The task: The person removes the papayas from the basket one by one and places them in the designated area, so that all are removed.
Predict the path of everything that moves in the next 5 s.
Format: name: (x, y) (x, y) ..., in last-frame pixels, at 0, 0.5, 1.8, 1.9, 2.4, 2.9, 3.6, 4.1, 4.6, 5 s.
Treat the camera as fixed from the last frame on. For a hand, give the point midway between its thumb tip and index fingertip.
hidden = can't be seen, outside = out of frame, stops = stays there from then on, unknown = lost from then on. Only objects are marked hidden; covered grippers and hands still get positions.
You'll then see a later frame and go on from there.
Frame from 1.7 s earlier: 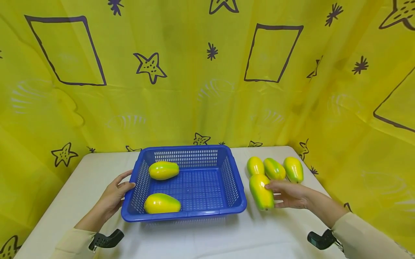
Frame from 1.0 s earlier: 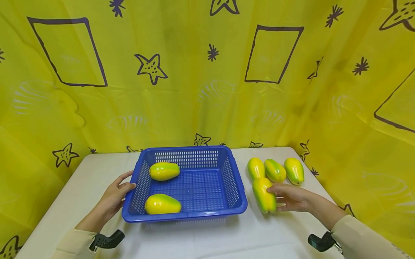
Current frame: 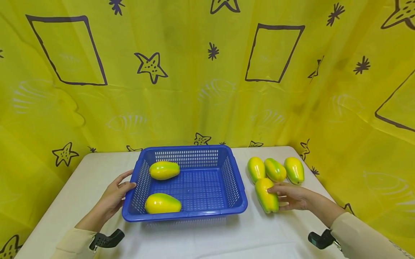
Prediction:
right hand: (274, 190) (276, 191) (275, 194) (275, 194) (276, 192) (270, 172) (209, 157) (183, 168) (169, 181) (165, 189)

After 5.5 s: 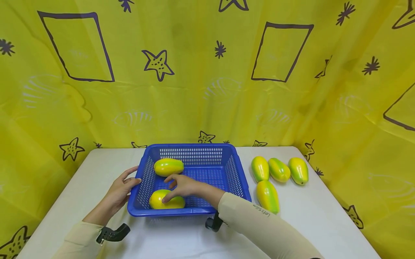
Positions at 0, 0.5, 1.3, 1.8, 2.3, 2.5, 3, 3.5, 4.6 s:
yellow-green papaya: (167, 200) (166, 200) (167, 200) (168, 198) (168, 196) (168, 195) (169, 193) (175, 189) (198, 185)
right hand: (166, 193) (165, 197) (165, 200) (166, 197) (167, 193) (168, 191) (171, 187) (179, 183) (204, 178)

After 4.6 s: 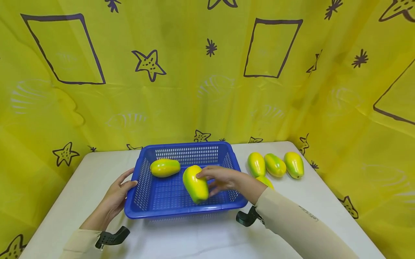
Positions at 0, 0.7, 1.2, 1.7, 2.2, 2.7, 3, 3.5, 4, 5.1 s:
yellow-green papaya: (195, 184) (212, 181) (220, 179) (231, 178) (245, 176) (260, 176) (267, 178) (279, 180) (286, 184) (286, 192)
right hand: (200, 177) (217, 173) (226, 171) (237, 170) (251, 168) (266, 167) (273, 169) (286, 172) (294, 177) (295, 186)

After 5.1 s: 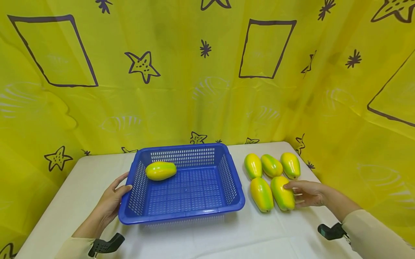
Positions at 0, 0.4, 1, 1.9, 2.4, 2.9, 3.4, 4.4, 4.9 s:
right hand: (291, 186) (290, 187) (289, 187) (286, 161) (241, 137) (191, 144) (168, 154) (157, 170) (159, 171)

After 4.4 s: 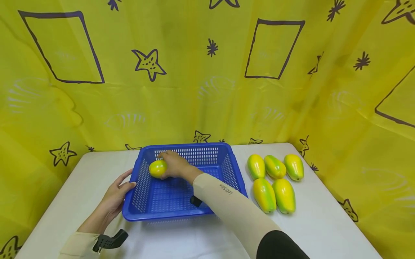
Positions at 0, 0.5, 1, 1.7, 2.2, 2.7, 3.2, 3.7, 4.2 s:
yellow-green papaya: (161, 169) (160, 169) (161, 169) (166, 167) (173, 170) (178, 171) (182, 173) (197, 176) (213, 176)
right hand: (161, 168) (162, 169) (162, 169) (168, 167) (172, 167) (179, 167) (185, 166) (199, 171) (216, 170)

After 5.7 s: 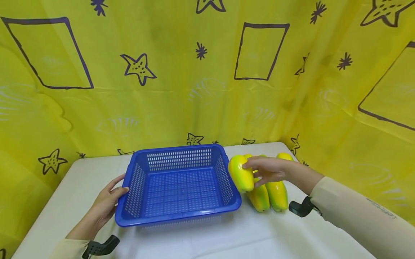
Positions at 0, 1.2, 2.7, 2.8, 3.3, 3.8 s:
yellow-green papaya: (241, 173) (287, 181) (299, 191) (299, 191) (294, 192) (294, 193)
right hand: (245, 167) (292, 174) (307, 184) (306, 184) stops

